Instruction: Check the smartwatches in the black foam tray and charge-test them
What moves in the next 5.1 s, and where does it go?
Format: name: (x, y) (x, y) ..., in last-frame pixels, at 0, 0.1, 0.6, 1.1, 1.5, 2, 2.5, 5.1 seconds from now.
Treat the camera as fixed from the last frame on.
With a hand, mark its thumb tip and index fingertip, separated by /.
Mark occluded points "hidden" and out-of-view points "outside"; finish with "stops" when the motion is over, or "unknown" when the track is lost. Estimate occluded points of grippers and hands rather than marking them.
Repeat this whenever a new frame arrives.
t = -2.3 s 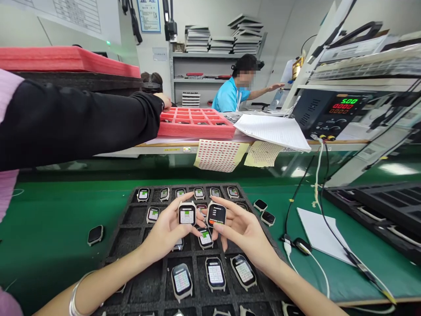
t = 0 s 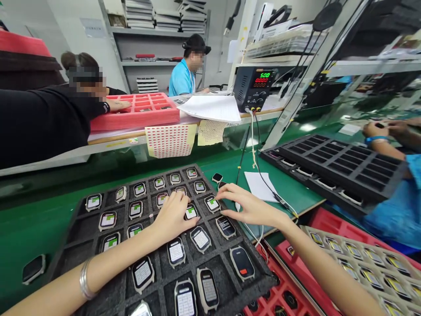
silver smartwatch: (225, 226) (225, 226) (215, 212) (177, 198) (170, 197) (167, 201) (169, 204) hidden
silver smartwatch: (200, 239) (200, 239) (204, 239) (190, 234) (140, 199) (142, 205) (144, 208) hidden
left hand: (197, 215)/(192, 205) (196, 219)/(190, 208) (203, 247)/(197, 231) (194, 242)/(201, 224) (147, 209)/(148, 193) (145, 217)/(154, 195) (145, 218)/(157, 193) unknown
right hand: (224, 213)/(213, 201) (230, 226)/(222, 216) (217, 226)/(208, 204) (175, 211)/(171, 183) (161, 205)/(163, 189) (172, 198)/(163, 183) (173, 198)/(164, 189) unknown

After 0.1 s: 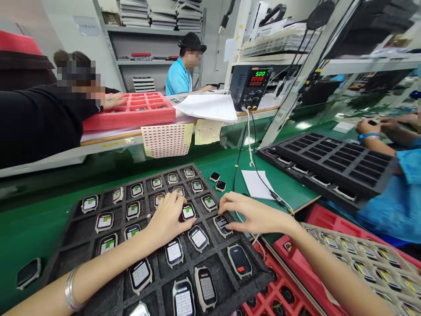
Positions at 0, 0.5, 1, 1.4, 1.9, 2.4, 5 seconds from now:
silver smartwatch: (222, 225) (213, 210) (174, 198) (167, 197) (164, 201) (166, 204) hidden
silver smartwatch: (198, 238) (202, 238) (188, 233) (136, 200) (138, 206) (140, 209) hidden
left hand: (194, 218)/(188, 207) (202, 246)/(195, 230) (192, 242)/(199, 224) (144, 210)/(145, 193) (141, 218)/(151, 195) (142, 219)/(154, 193) unknown
right hand: (228, 224)/(220, 215) (215, 224)/(206, 203) (172, 211)/(167, 183) (158, 206)/(160, 189) (168, 198)/(160, 184) (170, 198)/(161, 189) unknown

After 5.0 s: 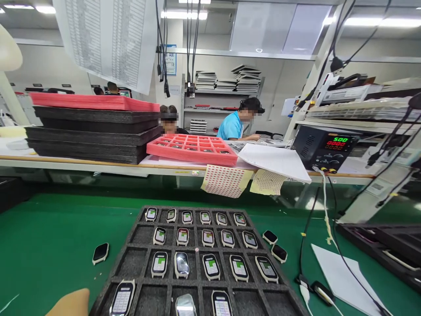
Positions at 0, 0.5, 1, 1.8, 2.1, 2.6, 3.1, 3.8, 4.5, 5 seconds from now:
silver smartwatch: hidden hidden (212, 240) (219, 243) (218, 242) (221, 250) (218, 248) (270, 302) outside outside
silver smartwatch: hidden hidden (166, 220) (192, 239) (189, 238) (189, 239) (190, 240) (218, 277) outside outside
silver smartwatch: (222, 305) (222, 305) (222, 305) (222, 305) (222, 305) (222, 305) (222, 305) (222, 305) (222, 305) outside
silver smartwatch: (186, 307) (186, 307) (186, 307) (186, 307) (186, 307) (186, 307) (186, 307) (186, 307) (186, 307) (184, 266)

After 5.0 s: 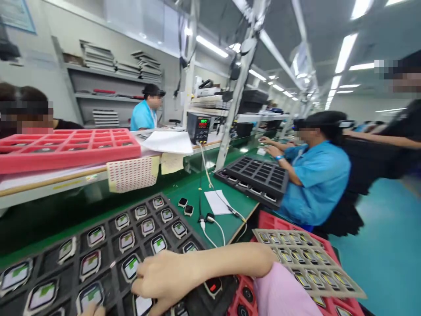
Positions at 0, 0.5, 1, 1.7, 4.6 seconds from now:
silver smartwatch: (143, 305) (112, 239) (115, 250) (112, 255) (102, 242)
silver smartwatch: (74, 294) (57, 255) (71, 268) (73, 271) hidden
right hand: outside/(137, 293) (115, 268)/(115, 231) (120, 268)/(112, 241) (117, 243)/(112, 241) (111, 249)/(104, 225)

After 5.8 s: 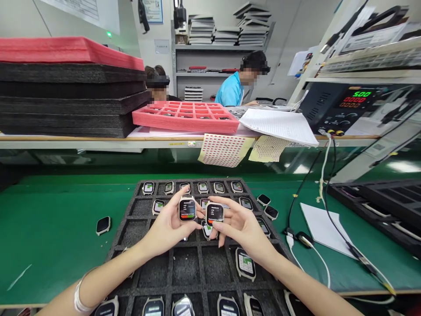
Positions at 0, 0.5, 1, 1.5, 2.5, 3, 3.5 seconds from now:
silver smartwatch: (214, 214) (217, 219) (214, 217) (213, 257) (215, 259) stops
silver smartwatch: (187, 209) (184, 211) (185, 209) (189, 252) (185, 256) stops
silver smartwatch: (127, 261) (127, 261) (127, 261) (127, 261) (105, 267) (128, 248) (180, 213)
silver smartwatch: (107, 309) (107, 309) (107, 309) (107, 309) outside (39, 269) (149, 213)
left hand: (199, 221)/(193, 184) (195, 210)/(193, 187) (196, 216)/(189, 185) (195, 266)/(200, 231) outside/(107, 300) (105, 269)/(113, 231) (157, 211)/(169, 198)
right hand: (214, 221)/(209, 197) (220, 213)/(210, 202) (215, 227)/(209, 198) (219, 270)/(207, 241) (122, 267)/(116, 254) (156, 258)/(152, 224) (187, 223)/(185, 199)

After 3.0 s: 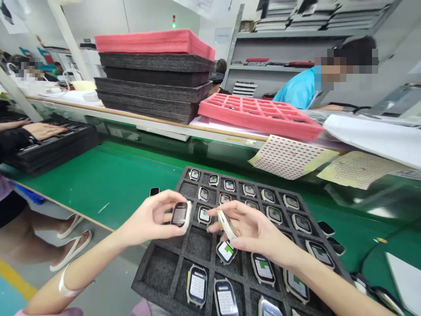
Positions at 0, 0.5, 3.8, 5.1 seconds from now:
silver smartwatch: (226, 225) (253, 213) (289, 212) (285, 225)
silver smartwatch: (180, 214) (233, 202) (280, 190) (266, 207)
left hand: (183, 233)/(186, 205) (220, 201)/(230, 194) (245, 208)/(226, 170) (252, 207)/(253, 187)
right hand: (230, 243)/(219, 211) (252, 224)/(247, 200) (285, 223)/(280, 194) (281, 231)/(273, 204)

